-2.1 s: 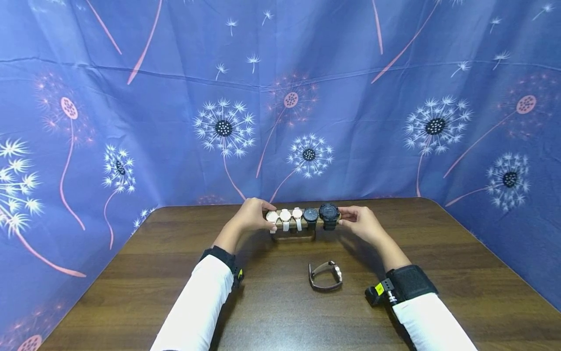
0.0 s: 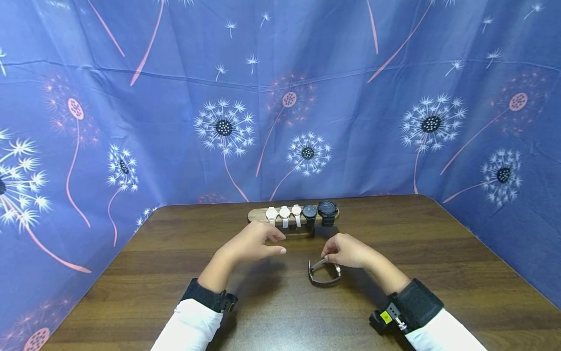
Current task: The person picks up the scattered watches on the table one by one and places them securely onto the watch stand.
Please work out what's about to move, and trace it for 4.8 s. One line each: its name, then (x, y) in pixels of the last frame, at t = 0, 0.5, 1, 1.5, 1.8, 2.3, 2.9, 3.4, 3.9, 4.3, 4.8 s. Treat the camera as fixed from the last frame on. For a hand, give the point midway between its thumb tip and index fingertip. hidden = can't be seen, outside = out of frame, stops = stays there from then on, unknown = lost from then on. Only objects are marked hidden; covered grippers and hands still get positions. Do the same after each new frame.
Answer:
white-faced watch with brown strap: (325, 273) (319, 268) (304, 243) (300, 239) (299, 232) (288, 228) (291, 221) (296, 218) (291, 219) (274, 210) (248, 201)
right hand: (330, 261) (325, 257) (312, 234) (303, 230) (307, 214) (294, 230) (297, 224) (304, 219) (301, 219) (320, 204) (340, 195)

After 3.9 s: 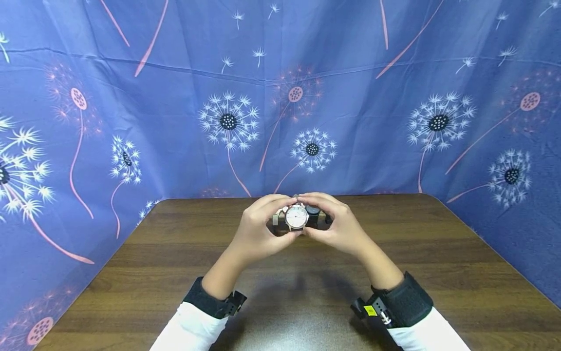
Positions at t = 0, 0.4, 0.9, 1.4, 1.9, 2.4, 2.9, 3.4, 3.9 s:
white-faced watch with brown strap: (296, 216) (279, 206) (252, 197) (246, 205) (245, 210) (252, 210) (258, 210) stops
left hand: (303, 218) (285, 207) (257, 199) (251, 208) (250, 213) (257, 214) (264, 215) stops
right hand: (306, 216) (326, 202) (346, 193) (354, 202) (349, 208) stops

